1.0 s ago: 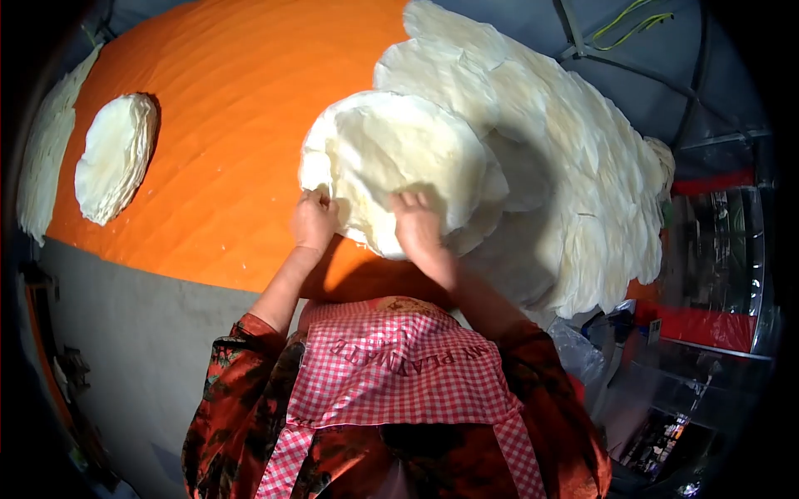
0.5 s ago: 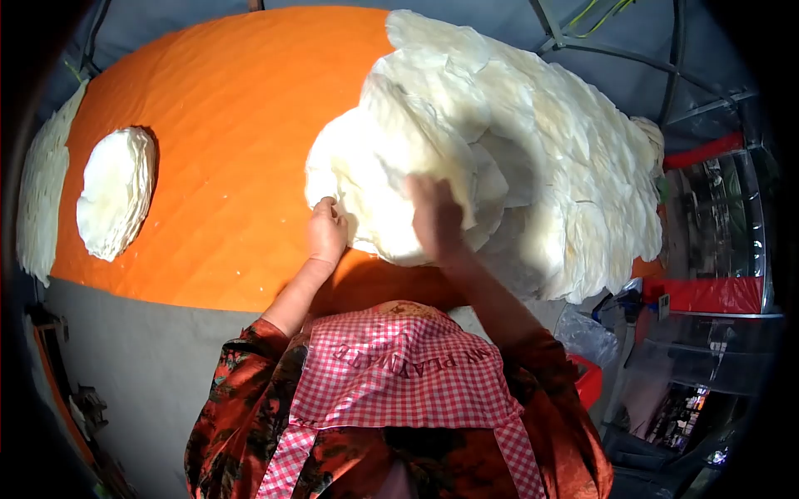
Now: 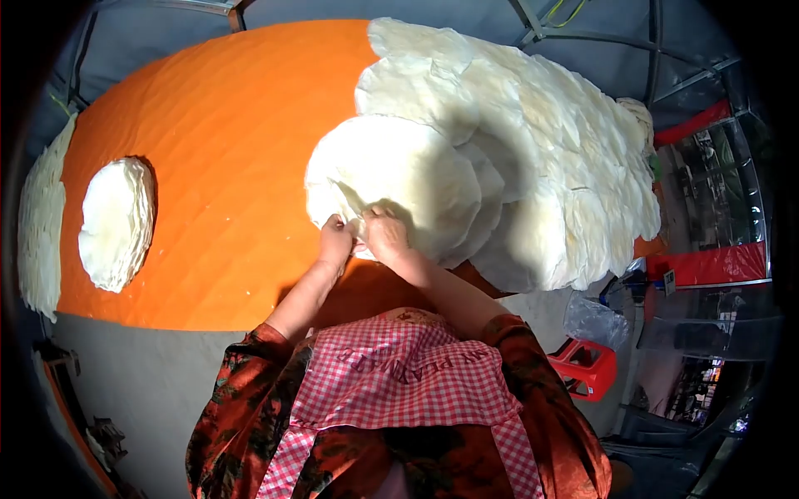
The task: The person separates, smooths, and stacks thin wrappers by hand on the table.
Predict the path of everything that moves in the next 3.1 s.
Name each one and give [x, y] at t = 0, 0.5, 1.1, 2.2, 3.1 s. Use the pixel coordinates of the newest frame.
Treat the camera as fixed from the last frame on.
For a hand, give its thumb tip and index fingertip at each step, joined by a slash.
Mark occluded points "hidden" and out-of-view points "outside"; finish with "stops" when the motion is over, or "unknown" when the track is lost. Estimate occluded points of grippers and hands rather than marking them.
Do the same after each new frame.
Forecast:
thin round white wrappers: [392, 181] [451, 161] [414, 185] [397, 168] [525, 249]
left hand: [353, 220]/[355, 221] [367, 231]/[362, 216] [348, 221]/[345, 220] [372, 209]/[396, 215] [458, 281]/[468, 281]
right hand: [361, 233]/[365, 213] [479, 129]/[485, 129] [415, 213]/[413, 210] [409, 105]/[412, 99] [566, 242]/[566, 219]

